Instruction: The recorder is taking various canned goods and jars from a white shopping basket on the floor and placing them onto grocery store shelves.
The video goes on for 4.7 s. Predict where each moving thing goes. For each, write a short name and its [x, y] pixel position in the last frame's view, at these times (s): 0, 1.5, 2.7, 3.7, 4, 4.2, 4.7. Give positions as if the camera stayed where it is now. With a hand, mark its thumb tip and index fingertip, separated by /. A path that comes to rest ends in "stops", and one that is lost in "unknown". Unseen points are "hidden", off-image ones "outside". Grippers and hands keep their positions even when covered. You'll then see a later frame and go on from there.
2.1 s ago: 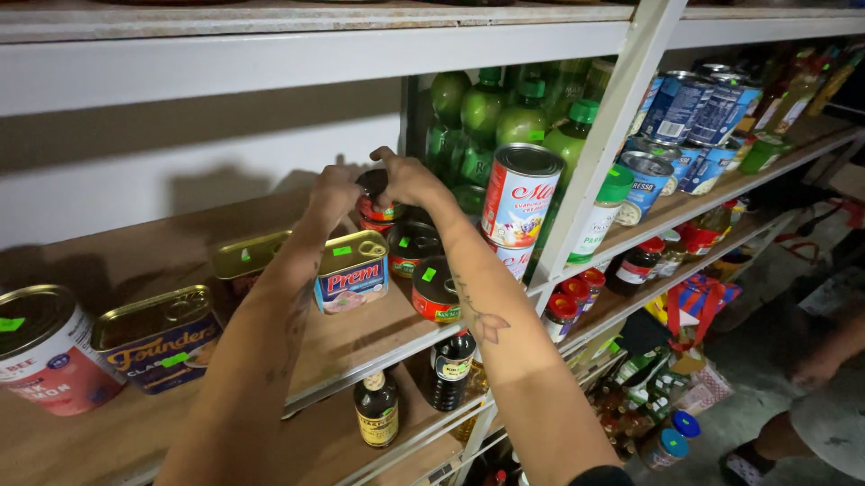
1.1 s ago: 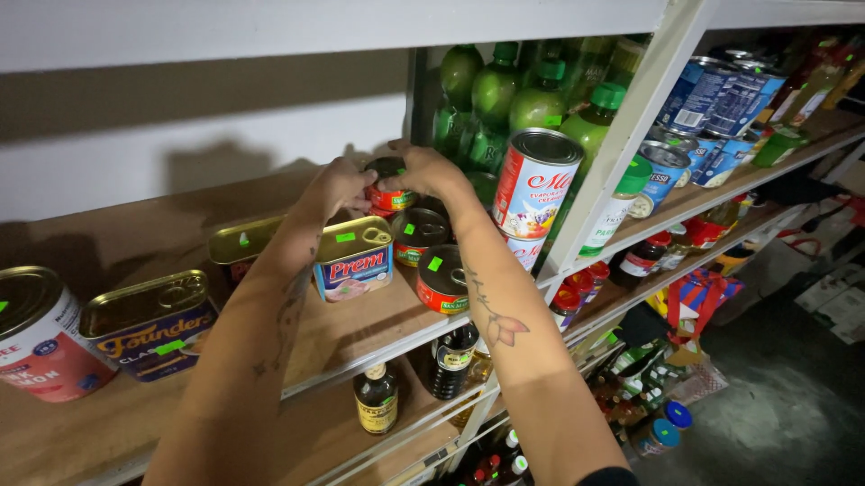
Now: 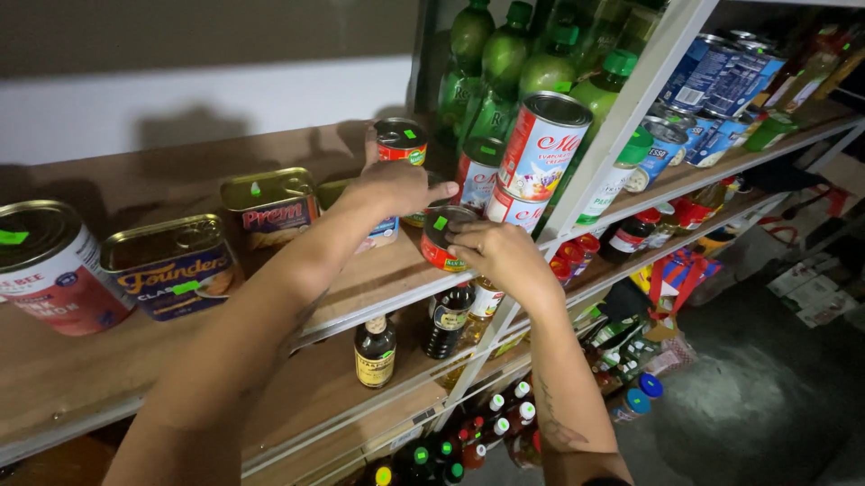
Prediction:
left hand: [454, 188]/[407, 208] outside outside outside outside outside outside
right hand: [453, 251]/[453, 238] outside outside outside outside outside outside

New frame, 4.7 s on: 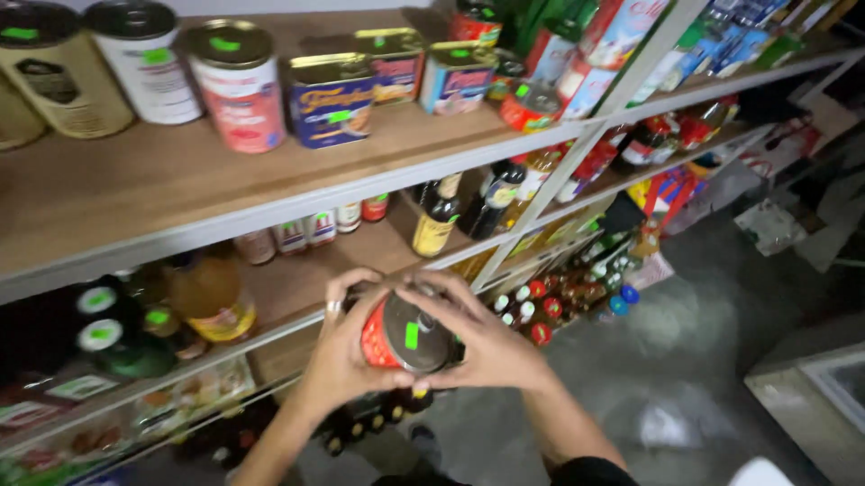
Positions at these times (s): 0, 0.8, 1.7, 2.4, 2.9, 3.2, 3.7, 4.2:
short red can with pull-tab lid: [408, 333] [584, 7] [555, 32] [555, 43] [573, 61] stops
light blue Prem meat tin: [457, 78] [457, 78] [457, 78] [457, 78] [465, 87] [461, 89] [467, 88] [515, 91]
left hand: [416, 385]/[389, 286] [537, 14]/outside [501, 53]/[506, 58] [509, 57]/[501, 54] [469, 84]/[464, 39] [451, 94]/[448, 49] [447, 83]/[449, 65] [440, 236]/[428, 237]
right hand: [417, 391]/[401, 292] [530, 45]/outside [517, 78]/[501, 12] [520, 71]/[516, 53] [499, 76]/[488, 34] [480, 97]/[460, 49] [481, 94]/[463, 49] [531, 186]/[527, 167]

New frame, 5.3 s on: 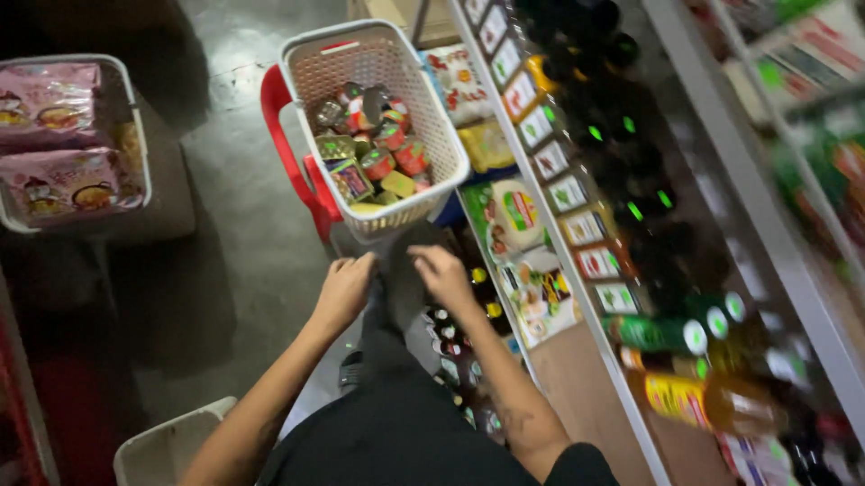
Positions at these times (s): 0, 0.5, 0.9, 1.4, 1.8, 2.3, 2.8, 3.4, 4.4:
short red can with pull-tab lid: hidden [382, 170] [382, 176] [396, 136] [432, 214] [562, 364] outside outside outside
left hand: [370, 275]/[371, 268] [387, 219]/[384, 217] [376, 189]/[372, 188] [382, 134]/[381, 122] [420, 188]/[432, 186] [558, 269]/[589, 333] outside outside outside
right hand: [415, 262]/[410, 250] [391, 171]/[399, 171] [386, 171]/[393, 175] [393, 137]/[400, 127] [469, 205]/[462, 178] [611, 442]/[644, 358] outside outside outside

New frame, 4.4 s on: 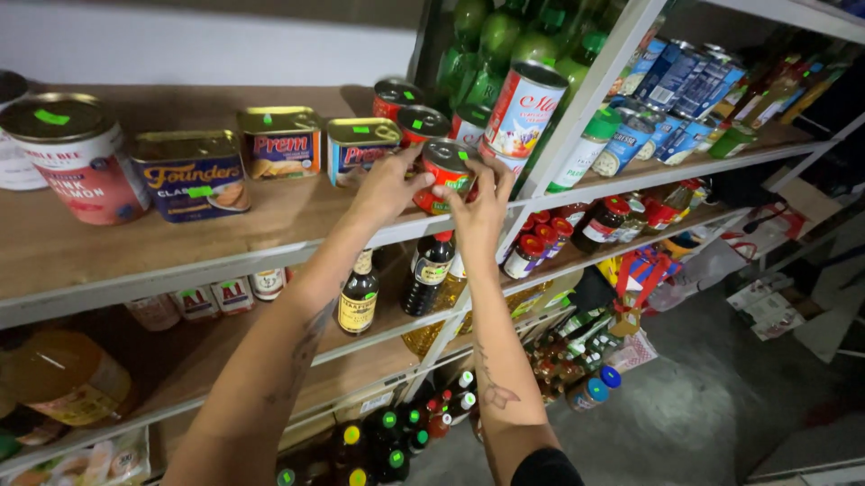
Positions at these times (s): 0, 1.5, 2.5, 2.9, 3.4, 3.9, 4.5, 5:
short red can with pull-tab lid: outside outside outside outside outside hidden outside [292, 404]
left hand: [432, 176]/[424, 141] [314, 449]/[307, 440] outside outside outside unknown
right hand: [436, 188]/[471, 163] [359, 344]/[363, 331] outside outside outside unknown

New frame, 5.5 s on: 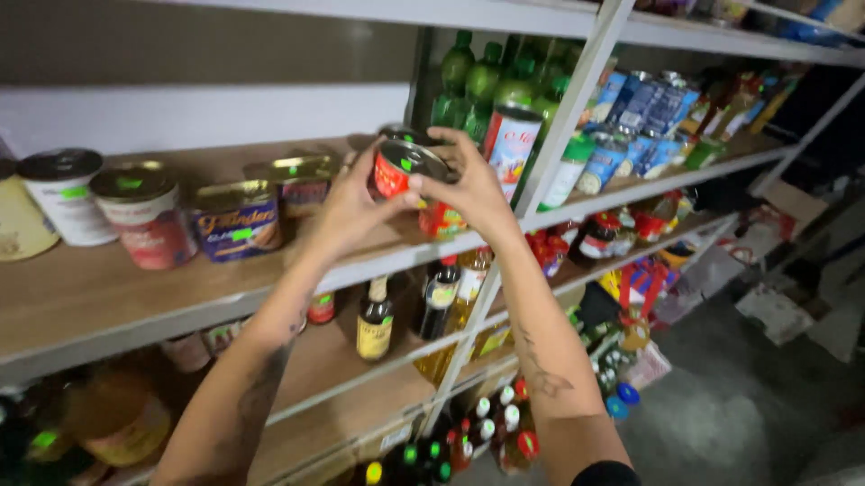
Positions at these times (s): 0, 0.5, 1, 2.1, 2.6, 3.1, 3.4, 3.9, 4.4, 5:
short red can with pull-tab lid: [409, 171] [406, 118] [401, 128] [402, 134] [402, 135] [407, 133] [406, 136] stops
left hand: [415, 200]/[380, 140] [382, 93]/[381, 122] [381, 101]/[375, 128] [392, 111]/[381, 148] [392, 113]/[379, 148] [397, 113]/[380, 126] [441, 141]/[435, 140] [447, 202]/[452, 190] outside outside
right hand: [411, 187]/[428, 133] [400, 119]/[418, 87] [394, 133]/[409, 102] [396, 127]/[407, 117] [398, 128]/[410, 119] [408, 135]/[420, 113] [456, 196]/[453, 184] [465, 214]/[463, 204] [350, 456]/[338, 439] outside

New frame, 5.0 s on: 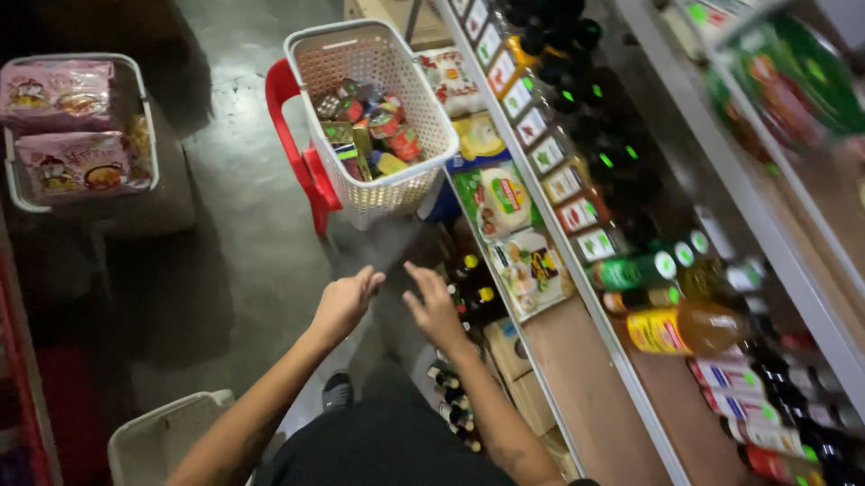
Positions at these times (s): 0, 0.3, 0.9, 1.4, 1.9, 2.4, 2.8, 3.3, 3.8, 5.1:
short red can with pull-tab lid: hidden hidden [394, 137] [389, 115] [454, 131] [643, 322] outside outside outside outside
left hand: [380, 282]/[376, 282] [386, 190]/[375, 193] [372, 180]/[370, 180] [357, 106]/[373, 116] [433, 109]/[452, 94] [610, 350]/[650, 265] outside outside outside outside
right hand: [407, 294]/[409, 263] [408, 171]/[411, 152] [368, 146]/[383, 113] [377, 116]/[405, 94] [470, 165]/[472, 145] [646, 361]/[698, 322] outside outside outside outside

